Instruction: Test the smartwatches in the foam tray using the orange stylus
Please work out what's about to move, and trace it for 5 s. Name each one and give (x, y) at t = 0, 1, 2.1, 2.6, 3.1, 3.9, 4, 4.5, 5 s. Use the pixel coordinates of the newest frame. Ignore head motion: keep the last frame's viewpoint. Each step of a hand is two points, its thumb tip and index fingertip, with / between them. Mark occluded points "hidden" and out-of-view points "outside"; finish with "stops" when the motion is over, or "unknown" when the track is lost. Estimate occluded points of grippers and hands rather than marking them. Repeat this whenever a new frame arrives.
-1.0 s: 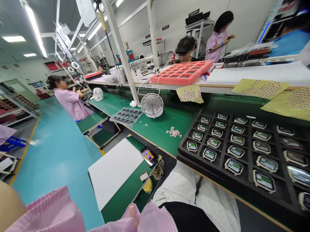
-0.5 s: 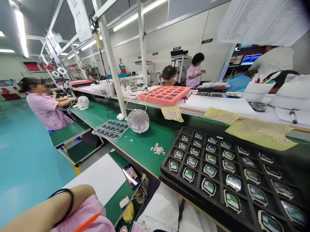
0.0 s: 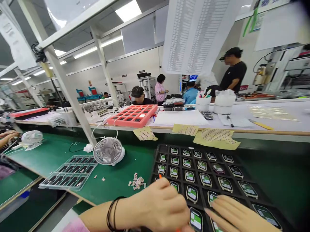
orange stylus: hidden (191, 147) (199, 146) stops
silver smartwatch: (174, 151) (174, 150) (181, 151) stops
silver smartwatch: (186, 153) (186, 151) (195, 152) stops
left hand: outside/(184, 215) (174, 152)/(175, 147) (184, 145)/(183, 144) (183, 144)/(183, 144) (184, 145)/(184, 144) (186, 149)/(184, 144) (186, 149)/(184, 144) (183, 144)/(185, 144) (184, 146)/(185, 143)

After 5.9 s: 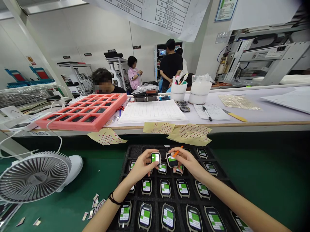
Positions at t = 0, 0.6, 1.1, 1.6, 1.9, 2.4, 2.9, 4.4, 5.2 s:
orange stylus: (178, 152) (177, 152) (177, 152) (178, 153) (177, 151) (178, 152) (177, 153) (175, 156) (180, 159)
silver smartwatch: (155, 159) (156, 160) (156, 159) (156, 160) (157, 160) (159, 159) (155, 160) (160, 162) (170, 168)
silver smartwatch: (172, 159) (171, 158) (170, 158) (175, 160) (172, 158) (175, 157) (175, 159) (170, 160) (176, 168)
left hand: (160, 160)/(158, 153) (159, 159)/(159, 152) (161, 161)/(159, 153) (161, 162)/(160, 155) (158, 157)/(160, 153) (160, 160)/(161, 150) (161, 160)/(160, 154) (162, 167)/(161, 154) (175, 174)/(178, 159)
right hand: (171, 155)/(169, 154) (171, 157)/(169, 153) (170, 161)/(169, 153) (170, 155)/(171, 155) (170, 161)/(169, 153) (171, 155)/(171, 152) (171, 154)/(171, 153) (169, 157)/(166, 154) (177, 170)/(169, 155)

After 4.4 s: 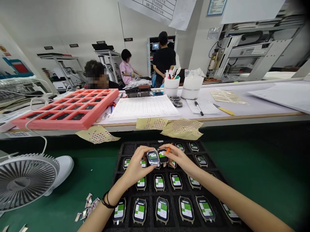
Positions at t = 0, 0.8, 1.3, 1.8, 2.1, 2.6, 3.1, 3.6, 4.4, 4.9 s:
orange stylus: (168, 151) (172, 154) (177, 152) (206, 159) (206, 159) (210, 162) (201, 162) (181, 156) (187, 153) (185, 152)
silver smartwatch: (153, 159) (164, 163) (168, 161) (165, 161) (165, 162) (168, 164) (165, 163) (166, 161) (158, 153) (149, 148)
silver smartwatch: (163, 156) (169, 163) (173, 160) (170, 161) (170, 161) (173, 164) (170, 162) (171, 158) (174, 154) (171, 152)
left hand: (155, 163)/(155, 151) (168, 169)/(171, 155) (173, 167)/(175, 153) (171, 170)/(171, 153) (170, 170)/(171, 152) (170, 172)/(173, 155) (169, 171)/(171, 154) (170, 169)/(169, 150) (163, 161)/(157, 146) (149, 148)/(149, 143)
right hand: (162, 153)/(160, 149) (170, 165)/(162, 151) (173, 161)/(168, 145) (206, 153)/(189, 163) (204, 154)/(188, 164) (208, 154)/(192, 166) (198, 157)/(185, 167) (170, 162)/(182, 159) (178, 155)/(188, 155) (172, 155)/(185, 156)

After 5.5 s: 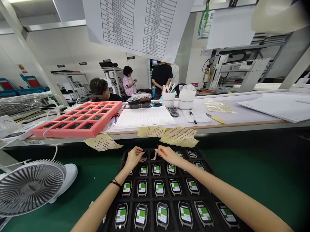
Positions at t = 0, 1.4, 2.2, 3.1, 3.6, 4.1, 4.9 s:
orange stylus: (163, 152) (182, 149) (176, 153) (179, 154) stops
silver smartwatch: hidden (167, 154) (158, 155) (160, 158) (161, 158) (160, 156) (161, 160)
silver smartwatch: (179, 154) (179, 153) (169, 156) (171, 158) (173, 157) stops
left hand: (146, 152)/(143, 152) (166, 160)/(169, 153) (160, 152)/(160, 149) (163, 155)/(163, 152) (164, 161)/(163, 150) (164, 162)/(162, 149) (162, 157)/(164, 153)
right hand: (155, 152)/(161, 156) (174, 147)/(174, 148) (168, 158)/(166, 152) (172, 156)/(169, 153) (174, 160)/(170, 153) (173, 162)/(172, 150) (174, 156)/(171, 152)

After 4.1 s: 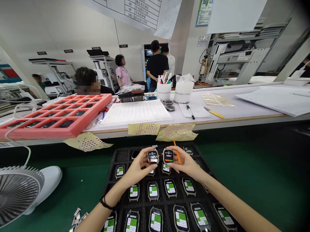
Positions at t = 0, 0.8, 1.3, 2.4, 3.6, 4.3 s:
silver smartwatch: (153, 157) (154, 161) (155, 161) (154, 163) (152, 160) (155, 161)
left hand: (157, 165)/(155, 149) (155, 159)/(157, 154) (156, 159)/(158, 154) (154, 157)/(157, 156) (158, 164)/(156, 155) (155, 159)/(158, 152)
right hand: (168, 165)/(166, 150) (169, 158)/(166, 152) (170, 156)/(166, 152) (171, 153)/(168, 154) (169, 160)/(166, 152) (169, 159)/(166, 152)

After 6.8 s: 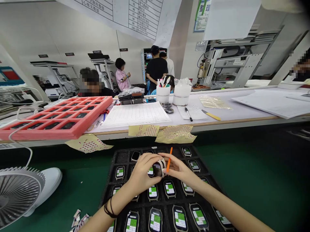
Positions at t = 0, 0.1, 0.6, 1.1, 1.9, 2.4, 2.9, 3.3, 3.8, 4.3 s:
orange stylus: (169, 160) (168, 163) (168, 164) (176, 158) (196, 168) (195, 167) (192, 167) (174, 163) (177, 161) (180, 159)
silver smartwatch: (158, 169) (159, 171) (160, 174) (159, 169) (158, 168) (158, 168) (158, 169) (159, 168) (163, 166) (154, 158)
silver smartwatch: (163, 167) (164, 169) (166, 173) (164, 168) (163, 168) (164, 167) (163, 167) (164, 166) (168, 163) (169, 163)
left hand: (159, 173)/(165, 160) (160, 175)/(165, 161) (162, 178)/(169, 164) (162, 176)/(164, 160) (162, 177)/(162, 159) (162, 176)/(163, 158) (162, 175)/(163, 159) (161, 173)/(164, 159) (165, 176)/(163, 158) (157, 165)/(152, 152)
right hand: (162, 171)/(158, 157) (164, 173)/(158, 161) (166, 179)/(160, 165) (170, 166)/(166, 157) (194, 163)/(179, 170) (193, 164)/(178, 170) (189, 163)/(176, 170) (163, 168)/(175, 167) (167, 166)/(178, 166) (171, 159)/(182, 163)

